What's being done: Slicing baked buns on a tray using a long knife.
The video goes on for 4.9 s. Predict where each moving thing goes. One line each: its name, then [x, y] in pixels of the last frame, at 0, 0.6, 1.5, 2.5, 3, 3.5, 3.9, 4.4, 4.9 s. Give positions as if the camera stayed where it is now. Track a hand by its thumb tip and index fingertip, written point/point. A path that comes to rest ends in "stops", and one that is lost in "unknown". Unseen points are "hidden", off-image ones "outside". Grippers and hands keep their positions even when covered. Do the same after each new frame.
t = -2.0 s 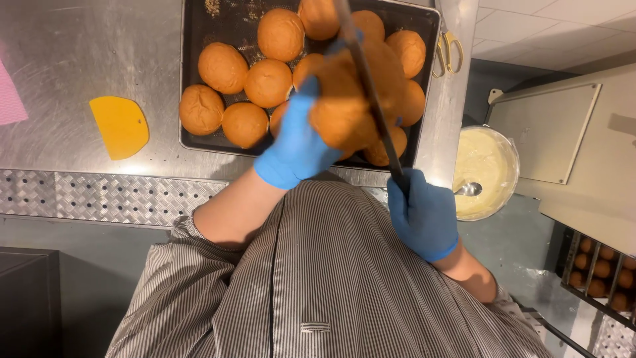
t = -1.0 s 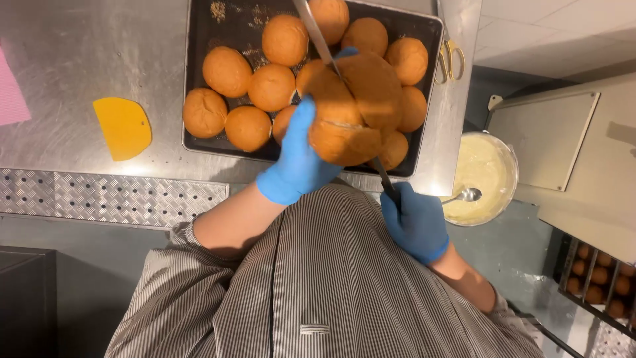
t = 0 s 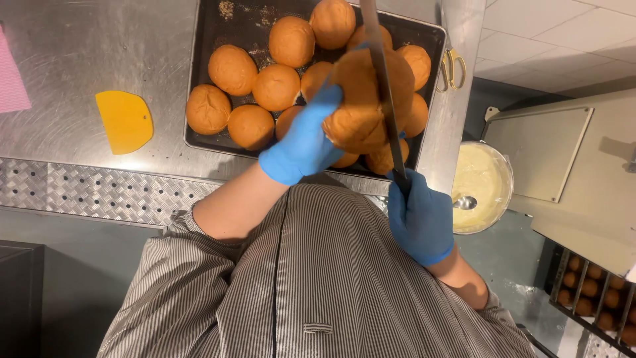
long serrated knife: [384, 87] [360, 97] [347, 76] [446, 66] [454, 65] [534, 119] [556, 136] [510, 77] [376, 89]
round golden bun: [368, 99] [348, 74] [338, 71] [231, 10] stops
round golden bun: [291, 42] [291, 42] [291, 42] [309, 50] [371, 117] [431, 162] [445, 172] [399, 152] [353, 108]
round golden bun: [333, 23] [333, 23] [333, 23] [333, 23] [333, 23] [337, 18] [351, 25] [396, 91] [396, 91]
left hand: [329, 82]/[366, 66] [313, 70]/[357, 77] [316, 74]/[301, 35] [325, 74]/[308, 14] [368, 138]/[379, 84] [340, 38]/outside [346, 51]/outside [370, 119]/[415, 128] [311, 105]/[355, 85]
right hand: [391, 186]/[397, 173] [386, 198]/[391, 190] [371, 169]/[373, 167] [434, 162]/[431, 163] [414, 153]/[416, 148] [460, 166]/[460, 172] [471, 176]/[473, 179] [437, 160]/[447, 148] [398, 190]/[405, 177]

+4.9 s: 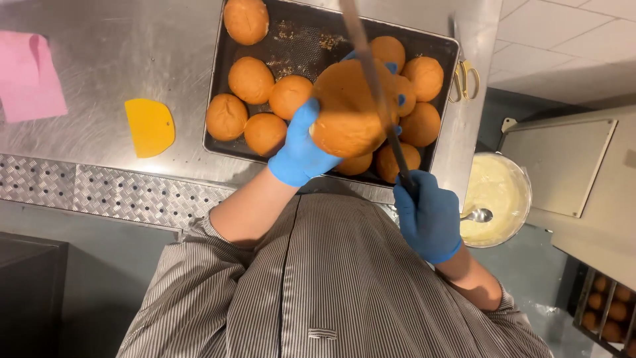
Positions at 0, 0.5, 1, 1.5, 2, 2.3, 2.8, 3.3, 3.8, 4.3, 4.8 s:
long serrated knife: [376, 87] [356, 97] [350, 100] [353, 92] [382, 97] [377, 96] [368, 88] [360, 94] [406, 109] [380, 92] [382, 89]
round golden bun: [354, 107] [347, 94] [351, 106] [362, 116] [350, 102] [359, 103] [371, 115] [365, 107] [343, 98] [364, 108] [384, 111]
left hand: [312, 102]/[356, 84] [309, 91]/[350, 76] [309, 98]/[358, 91] [318, 115]/[360, 107] [309, 78]/[362, 78] [324, 88]/[369, 78] [334, 99]/[375, 87] [328, 103]/[365, 90] [297, 83]/[351, 69] [331, 100]/[363, 85] [346, 101]/[373, 87]
right hand: [399, 187]/[406, 175] [384, 192]/[393, 187] [381, 205]/[388, 201] [381, 195]/[388, 194] [405, 199]/[411, 196] [394, 195]/[402, 192] [386, 192]/[395, 190] [382, 189]/[391, 189] [417, 207]/[419, 203] [391, 194]/[396, 190] [391, 190]/[396, 187]

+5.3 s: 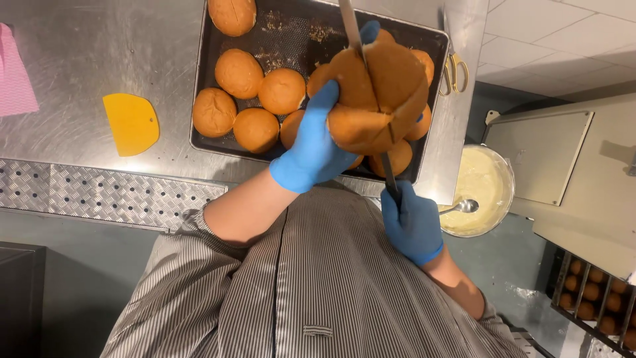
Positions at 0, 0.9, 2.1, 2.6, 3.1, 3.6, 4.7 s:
long serrated knife: [371, 89] [427, 76] [415, 93] [437, 151] [357, 110] [374, 106] [379, 117]
round golden bun: [378, 98] [302, 23] [295, 35] stops
round golden bun: [381, 39] [381, 39] [355, 78] [342, 162] [346, 126] [376, 131] [363, 121]
left hand: [338, 88]/[380, 85] [290, 16]/[284, 2] [320, 66]/[352, 41] [302, 141]/[354, 133] [302, 124]/[354, 90] [338, 134]/[361, 125] [316, 100]/[368, 92]
right hand: [385, 191]/[393, 191] [423, 165]/[418, 170] [401, 165]/[430, 144] [422, 178]/[417, 166] [391, 207]/[391, 197] [400, 214]/[403, 208] [405, 218]/[407, 210]

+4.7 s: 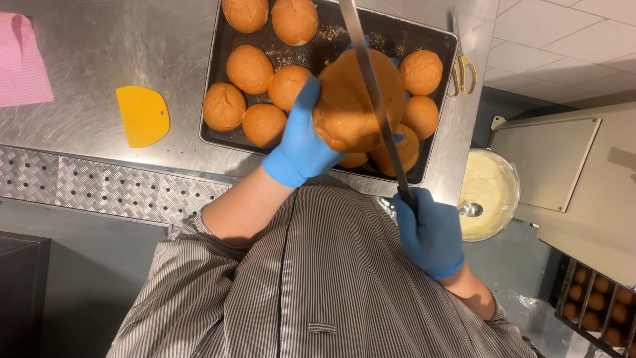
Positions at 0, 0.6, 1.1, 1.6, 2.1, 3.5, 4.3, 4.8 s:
long serrated knife: [376, 99] [368, 101] [368, 87] [433, 102] [376, 95] [381, 80] [507, 96] [569, 133]
round golden bun: [359, 100] [360, 102] [372, 111] [345, 100] [363, 97] [376, 79] [342, 43] [342, 43]
round golden bun: [421, 72] [421, 72] [421, 72] [421, 72] [421, 72] [421, 72] [421, 72] [457, 83]
left hand: [312, 79]/[365, 72] [320, 98]/[353, 99] [329, 99]/[375, 86] [304, 85]/[357, 63] [327, 84]/[370, 76] [361, 83]/[353, 45] [391, 72]/[398, 28] [440, 110]/[464, 56]
right hand: [400, 202]/[402, 195] [398, 206]/[401, 202] [390, 194]/[393, 186] [425, 205]/[422, 198] [389, 197]/[394, 194] [392, 170]/[391, 178] [477, 169]/[469, 171] [499, 173]/[497, 170]

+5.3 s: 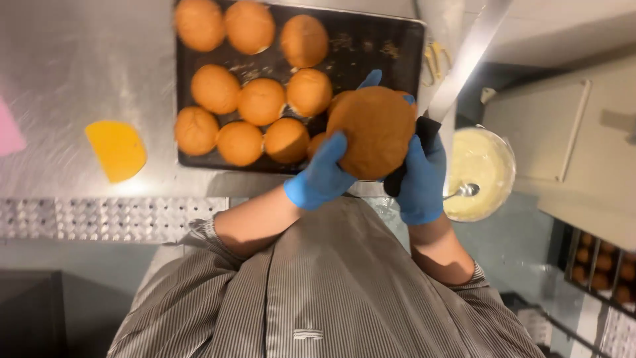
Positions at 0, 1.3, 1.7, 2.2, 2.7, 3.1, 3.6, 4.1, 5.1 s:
long serrated knife: [455, 78] [320, 105] [328, 98] [360, 114] [349, 103] [343, 106] [337, 102] [325, 104] [340, 112]
round golden bun: [371, 132] [306, 106] [318, 118] [289, 118] [328, 132] [342, 140] [323, 126] [321, 131] [318, 107]
left hand: [339, 146]/[377, 93] [292, 120]/[324, 106] [287, 116]/[335, 98] [249, 87]/[315, 70] [296, 120]/[331, 105] [304, 132]/[335, 118] [290, 117]/[331, 100] [282, 124]/[325, 109] [287, 98]/[333, 88]
right hand: [416, 134]/[408, 123] [359, 205]/[361, 199] [359, 201]/[360, 195] [385, 205]/[386, 202] [369, 201]/[371, 199] [367, 203]/[370, 198] [363, 201]/[368, 201] [363, 207]/[365, 203] [366, 213]/[370, 208]

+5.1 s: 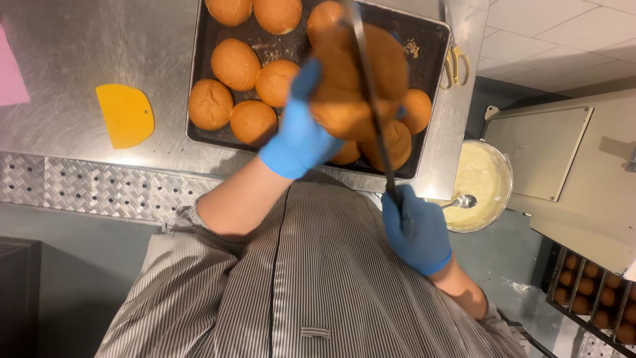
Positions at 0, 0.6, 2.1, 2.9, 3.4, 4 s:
long serrated knife: [372, 94] [388, 92] [503, 96] [486, 102] [473, 93] [355, 100]
round golden bun: [359, 83] [390, 98] [380, 53] [379, 44] stops
round golden bun: [415, 110] [415, 110] [415, 110] [431, 118] [419, 94] [340, 126]
left hand: [324, 73]/[369, 69] [344, 84]/[386, 81] [382, 45]/[377, 24] [428, 129]/[421, 101] [379, 98]/[406, 93] [298, 114]/[348, 91]
right hand: [387, 198]/[392, 194] [388, 195]/[393, 196] [467, 164]/[461, 170] [443, 137]/[442, 136] [432, 138]/[425, 131] [379, 194]/[385, 187]

